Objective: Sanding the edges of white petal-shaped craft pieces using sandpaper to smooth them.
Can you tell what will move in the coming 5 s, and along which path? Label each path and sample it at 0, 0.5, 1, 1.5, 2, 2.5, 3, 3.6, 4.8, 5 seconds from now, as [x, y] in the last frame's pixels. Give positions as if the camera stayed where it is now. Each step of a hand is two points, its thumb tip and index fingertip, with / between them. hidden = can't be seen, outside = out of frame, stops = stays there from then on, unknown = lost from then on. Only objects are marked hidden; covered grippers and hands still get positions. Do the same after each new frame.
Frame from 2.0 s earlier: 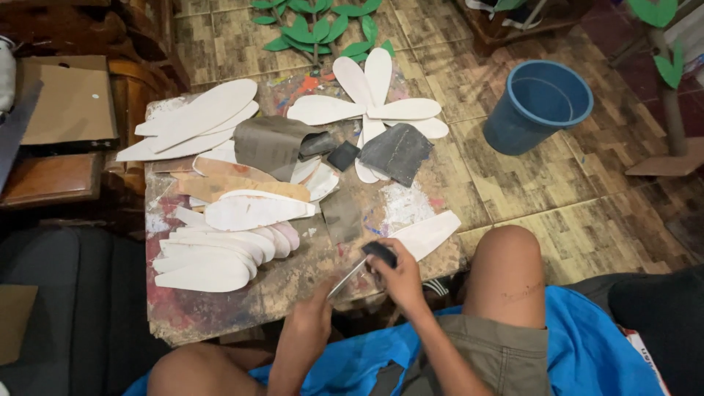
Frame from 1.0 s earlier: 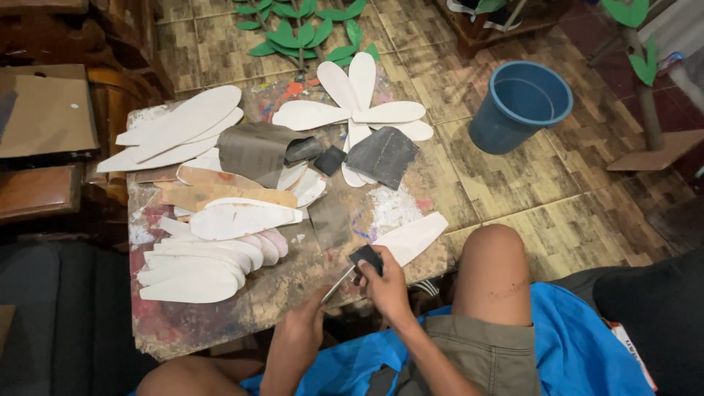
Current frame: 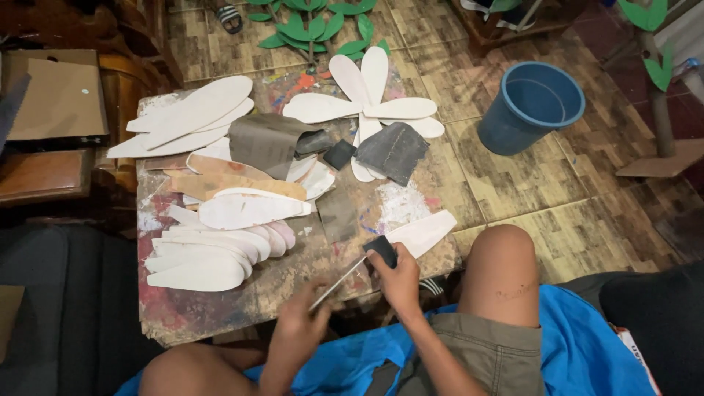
small black folded sandpaper: [382, 251] [379, 253] [378, 257] [377, 256] [376, 257] [376, 256] [377, 257] [376, 258] [383, 259] [375, 268]
right hand: [372, 254]/[376, 258] [371, 257]/[372, 254] [371, 258]/[373, 265] [370, 256]/[371, 262] [371, 256]/[369, 263] [369, 256]/[369, 263] [370, 256]/[369, 263] [369, 258]/[368, 264] [377, 263]/[377, 267] [367, 275]/[366, 270]

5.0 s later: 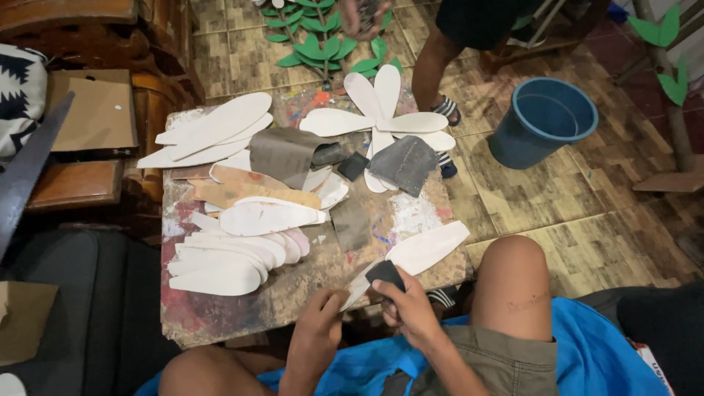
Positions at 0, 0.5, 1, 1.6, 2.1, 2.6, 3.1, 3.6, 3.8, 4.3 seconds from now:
small black folded sandpaper: [386, 277] [385, 274] [379, 273] [375, 275] [385, 267] [383, 271] [384, 272] [382, 277] [382, 276] [378, 164]
right hand: [378, 284]/[378, 279] [379, 279]/[375, 279] [373, 282]/[370, 276] [369, 286]/[371, 277] [380, 274]/[384, 266] [377, 279]/[381, 272] [378, 278]/[381, 274] [377, 286]/[380, 276] [376, 286]/[381, 279] [372, 174]/[388, 145]

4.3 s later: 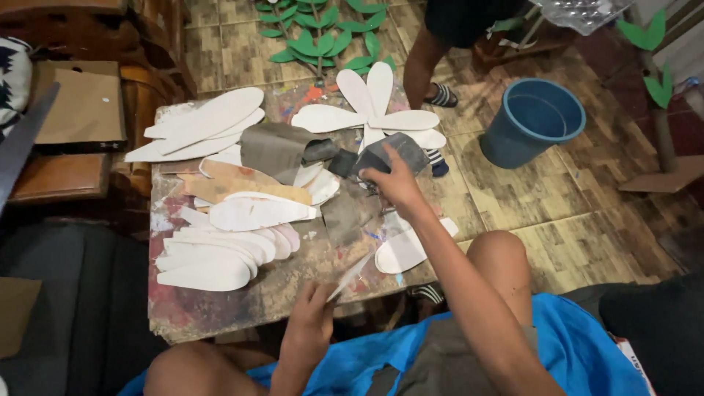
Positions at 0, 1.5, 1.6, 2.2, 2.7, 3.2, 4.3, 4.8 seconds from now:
white petal-shaped piece: [349, 276] [318, 282] [318, 283] [321, 285] [325, 279] [321, 279] [339, 277] [338, 289]
small black folded sandpaper: [372, 164] [352, 262] [352, 263] [351, 260] [353, 255] [379, 231] [361, 248] hidden
dark gray sandpaper sheet: [400, 154] [329, 121] stops
left hand: [332, 308]/[338, 289] [313, 296]/[308, 288] [315, 295]/[308, 287] [315, 299]/[319, 277] [318, 305]/[325, 276] [314, 304]/[320, 281] [330, 305]/[335, 283] [329, 311]/[339, 285]
right hand: [366, 174]/[382, 145] [344, 269]/[343, 265] [344, 268]/[343, 266] [344, 265]/[342, 260] [347, 262]/[346, 255] [380, 233]/[373, 226] [348, 244]/[358, 258] [340, 264]/[335, 268]

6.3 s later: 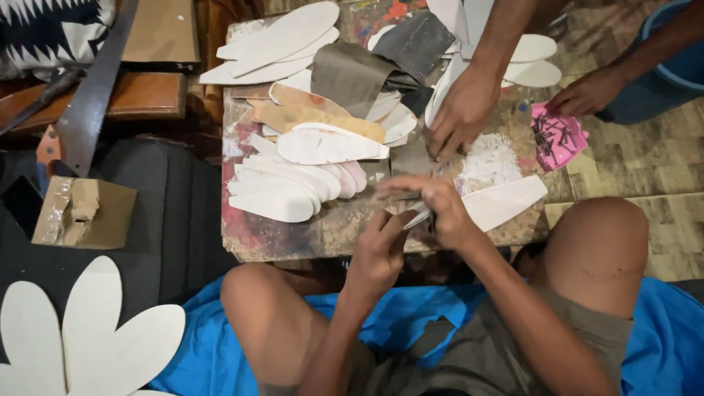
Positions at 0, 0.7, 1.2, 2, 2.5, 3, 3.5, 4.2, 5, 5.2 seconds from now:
white petal-shaped piece: [419, 217] [398, 216] [394, 225] [405, 221] [378, 233] [323, 217] [279, 205] [390, 227] hidden hidden
small black folded sandpaper: hidden [417, 211] hidden hidden hidden hidden hidden [453, 193] [401, 221] [415, 220]
left hand: [401, 222]/[419, 214] [389, 219]/[406, 226] [394, 225]/[406, 222] [387, 245]/[408, 220] [358, 218]/[361, 216] [315, 223]/[314, 223] [233, 182]/[236, 178] [395, 217]/[388, 195] [401, 247]/[402, 232] [408, 250]/[408, 233]
right hand: [423, 190]/[378, 187] [415, 174]/[372, 165] [417, 198]/[371, 195] [416, 172]/[409, 197] [442, 160]/[430, 163] [440, 138]/[443, 143] [246, 158]/[252, 139] [442, 178]/[447, 186] [425, 235]/[414, 216] [429, 238]/[415, 216]

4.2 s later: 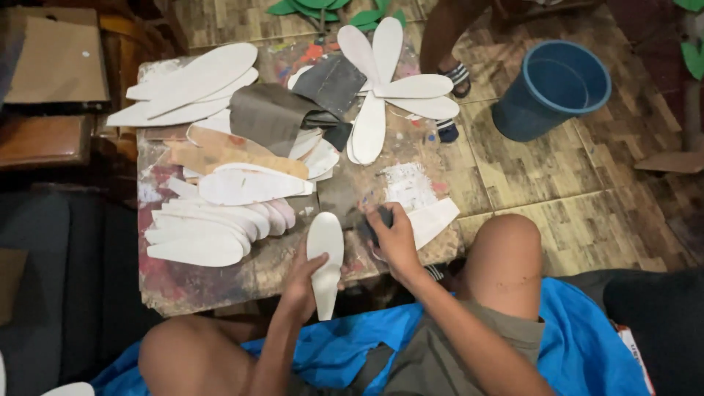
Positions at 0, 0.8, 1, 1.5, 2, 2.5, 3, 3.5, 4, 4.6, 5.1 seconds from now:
white petal-shaped piece: [324, 262] hidden hidden hidden [352, 273] [347, 266] [345, 265] [345, 268] [320, 269] [308, 250] [311, 257]
small black folded sandpaper: [380, 221] [331, 257] [344, 255] [349, 262] [374, 239] [374, 242] [378, 246] [381, 242] [380, 227] [346, 259] [342, 266]
left hand: [328, 252]/[320, 230] [338, 281]/[337, 266] [345, 283]/[344, 265] [347, 283]/[344, 272] [351, 290]/[340, 272] [336, 292]/[334, 268] [334, 290]/[331, 266] [333, 290]/[332, 267] [334, 270]/[319, 257] [343, 256]/[317, 248] [338, 266]/[315, 245]
right hand: [367, 209]/[374, 215] [356, 268]/[343, 250] [360, 270]/[344, 251] [372, 284]/[356, 263] [371, 246]/[369, 240] [365, 251]/[368, 248] [374, 240]/[372, 245] [380, 236]/[378, 241] [378, 233]/[377, 220] [343, 265]/[342, 265] [348, 263]/[346, 278]

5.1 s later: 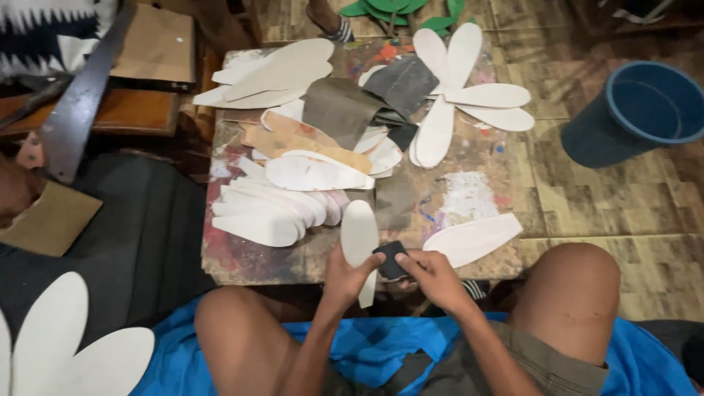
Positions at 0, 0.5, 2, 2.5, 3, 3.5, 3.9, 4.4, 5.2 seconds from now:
white petal-shaped piece: [360, 246] [358, 246] [357, 247] [356, 247] [363, 250] [375, 261] [388, 251] [392, 256] [390, 263]
small black folded sandpaper: [391, 260] [395, 252] [399, 258] [399, 257] [402, 268] [417, 255] [446, 233] [433, 241] hidden
left hand: [386, 259]/[365, 235] [387, 262]/[364, 236] [380, 259]/[370, 250] [378, 260]/[374, 252] [383, 265]/[373, 255] [382, 277]/[378, 248] [372, 286]/[384, 248] [370, 284]/[382, 248] [386, 280]/[388, 259]
right hand: [398, 258]/[393, 272] [397, 248]/[396, 269] [395, 276]/[390, 258] [398, 280]/[391, 262] [401, 268]/[398, 262] [412, 249]/[406, 241] [445, 230]/[444, 219] [428, 239]/[426, 224] [412, 249]/[406, 236]

